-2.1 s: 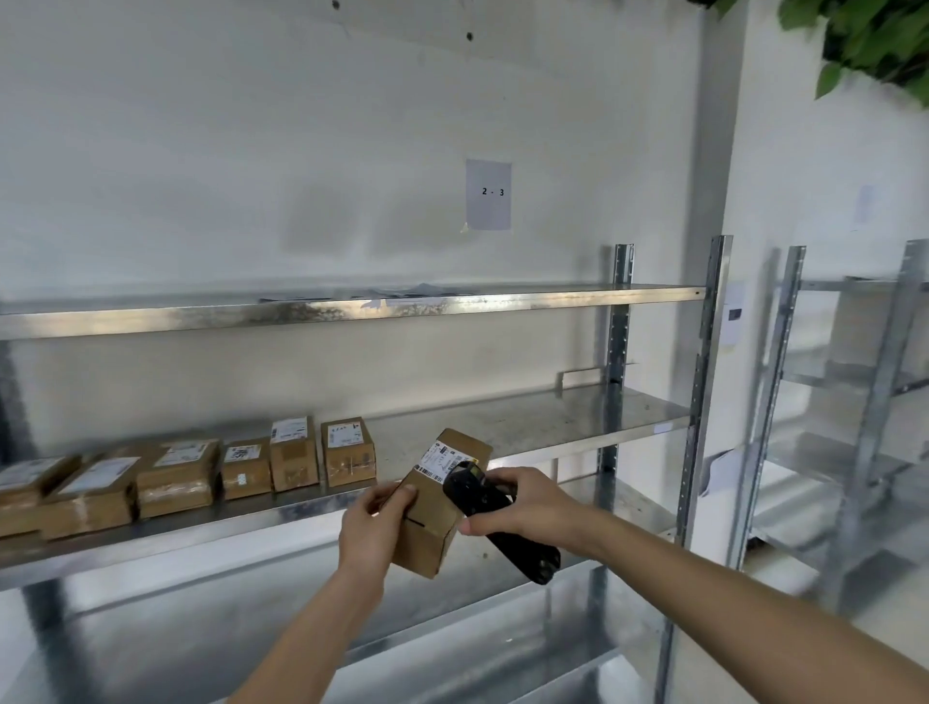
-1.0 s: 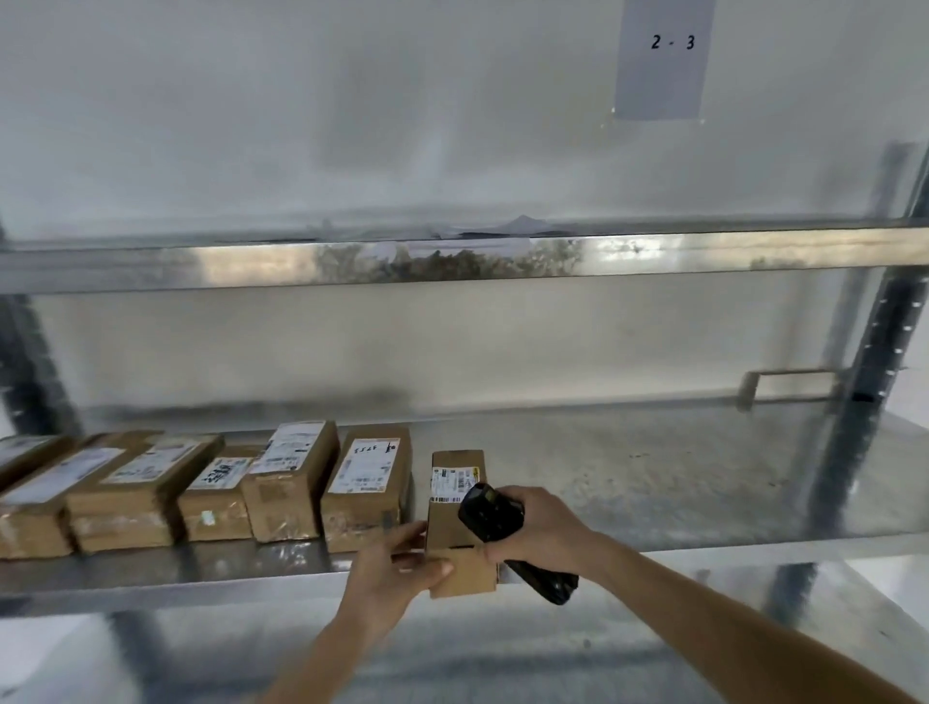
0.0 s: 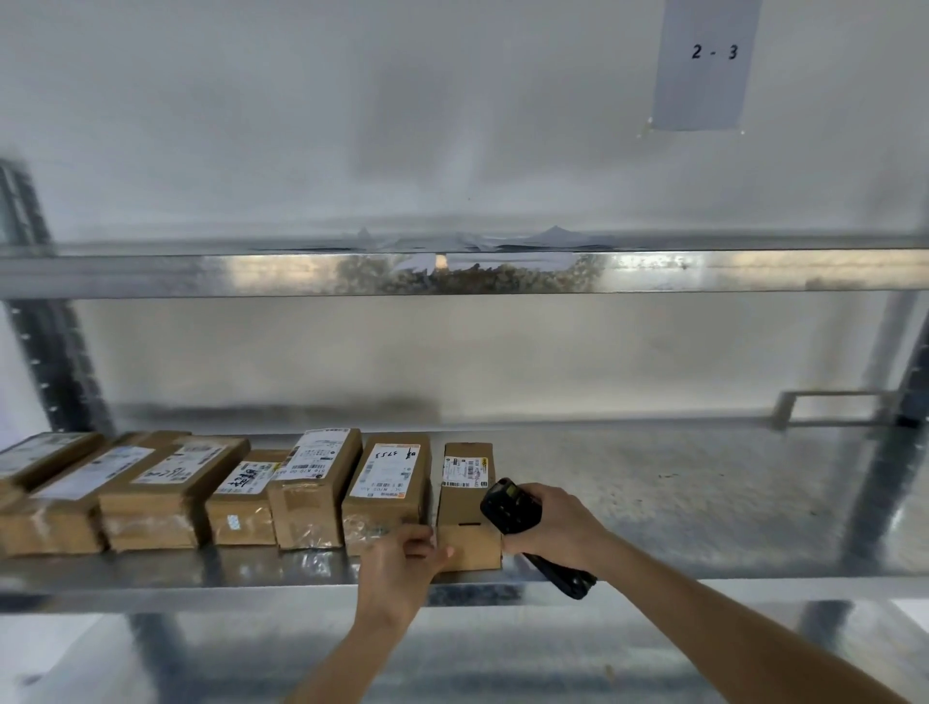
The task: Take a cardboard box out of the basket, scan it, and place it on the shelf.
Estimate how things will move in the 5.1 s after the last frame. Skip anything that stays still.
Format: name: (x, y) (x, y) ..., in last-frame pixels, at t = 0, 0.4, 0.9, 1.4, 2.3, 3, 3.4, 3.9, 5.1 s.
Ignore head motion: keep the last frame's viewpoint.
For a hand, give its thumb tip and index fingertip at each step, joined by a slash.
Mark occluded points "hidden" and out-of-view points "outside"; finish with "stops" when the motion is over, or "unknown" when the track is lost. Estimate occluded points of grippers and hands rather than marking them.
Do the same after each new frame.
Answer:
black handheld barcode scanner: (521, 517) (518, 560) outside hidden hidden hidden hidden hidden hidden
left hand: (452, 552)/(437, 539) (398, 584)/(377, 540) outside unknown
right hand: (507, 553)/(504, 511) (504, 613)/(513, 540) outside/(71, 644) unknown

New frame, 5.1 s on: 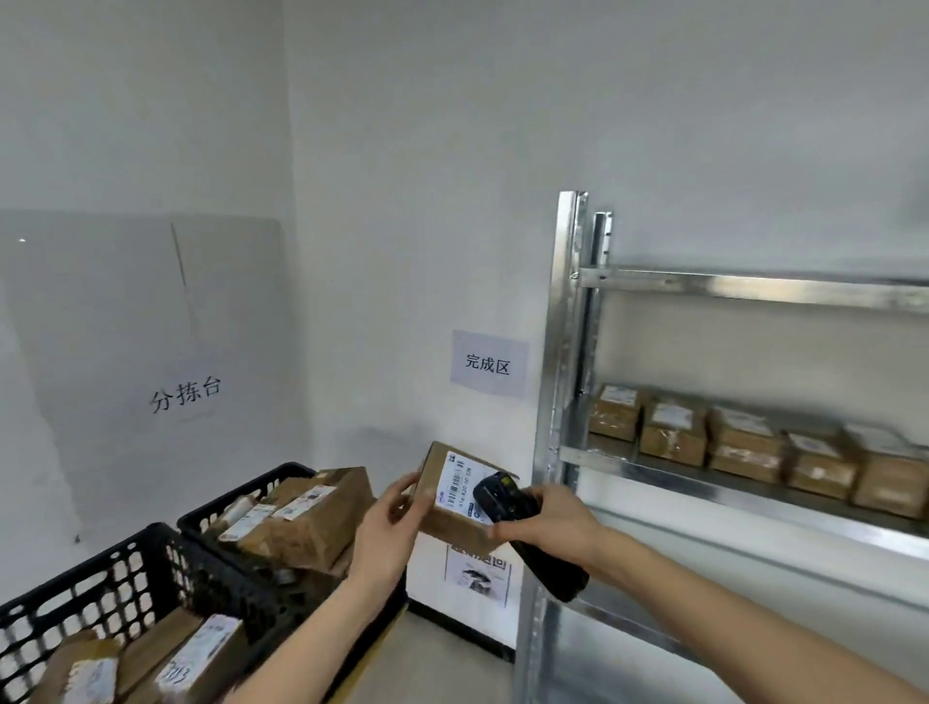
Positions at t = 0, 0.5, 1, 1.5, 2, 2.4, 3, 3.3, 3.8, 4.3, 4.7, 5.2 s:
black handheld barcode scanner: (514, 512) outside outside outside outside outside outside outside outside outside outside outside
cardboard box with white label and handwriting on its end: (464, 498) outside outside outside outside outside outside outside outside outside outside outside
left hand: (434, 492)/(427, 475) (859, 522)/(828, 502) outside outside outside outside outside outside outside outside outside outside
right hand: (490, 545)/(507, 527) outside outside outside outside outside outside outside outside outside outside outside

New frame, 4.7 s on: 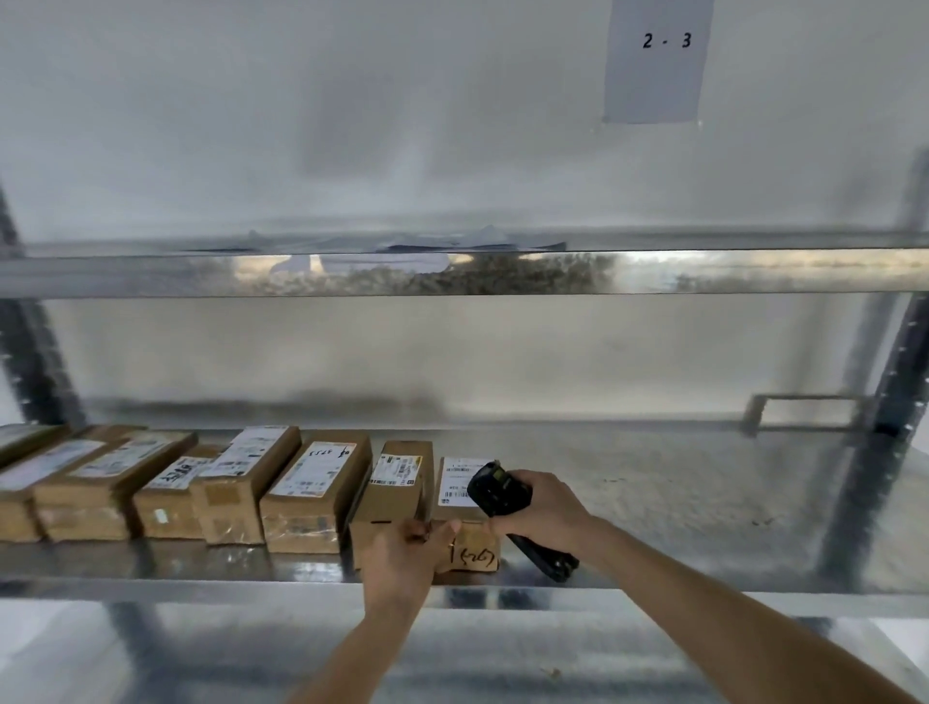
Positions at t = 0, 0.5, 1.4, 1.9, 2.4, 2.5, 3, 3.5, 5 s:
black handheld barcode scanner: (505, 499) (499, 485) outside hidden hidden hidden hidden outside hidden
cardboard box with white label and handwriting on its end: (464, 514) (461, 500) (467, 493) stops
left hand: (455, 523)/(443, 538) (451, 510)/(442, 516) outside unknown
right hand: (491, 533)/(489, 494) (483, 516)/(488, 483) outside unknown

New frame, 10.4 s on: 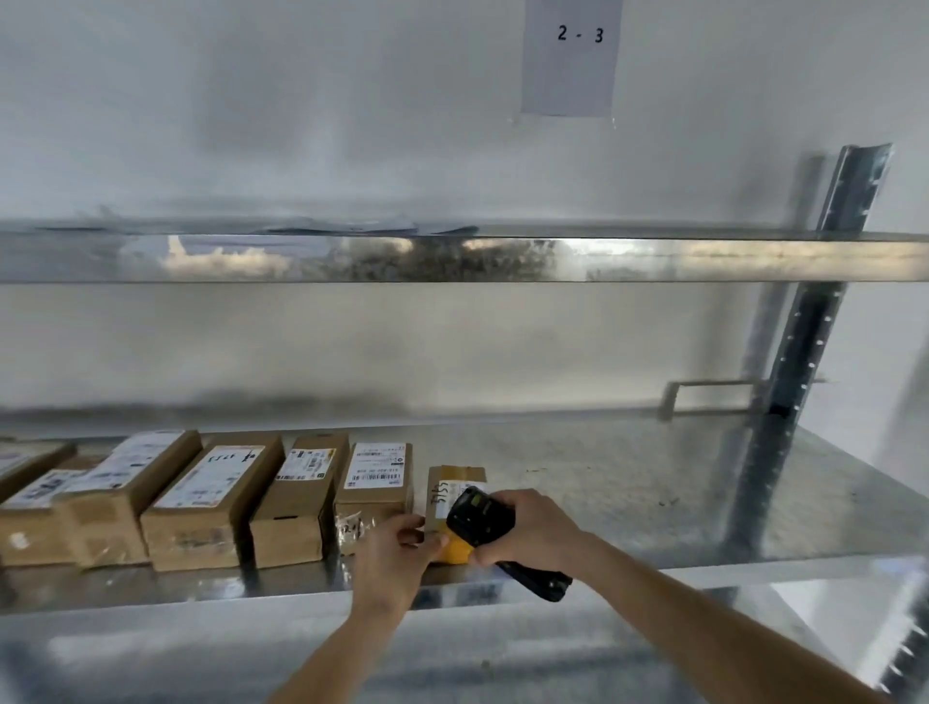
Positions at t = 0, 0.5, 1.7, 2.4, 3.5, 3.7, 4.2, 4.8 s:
left hand: (446, 536)/(431, 524) (424, 540)/(416, 540) unknown

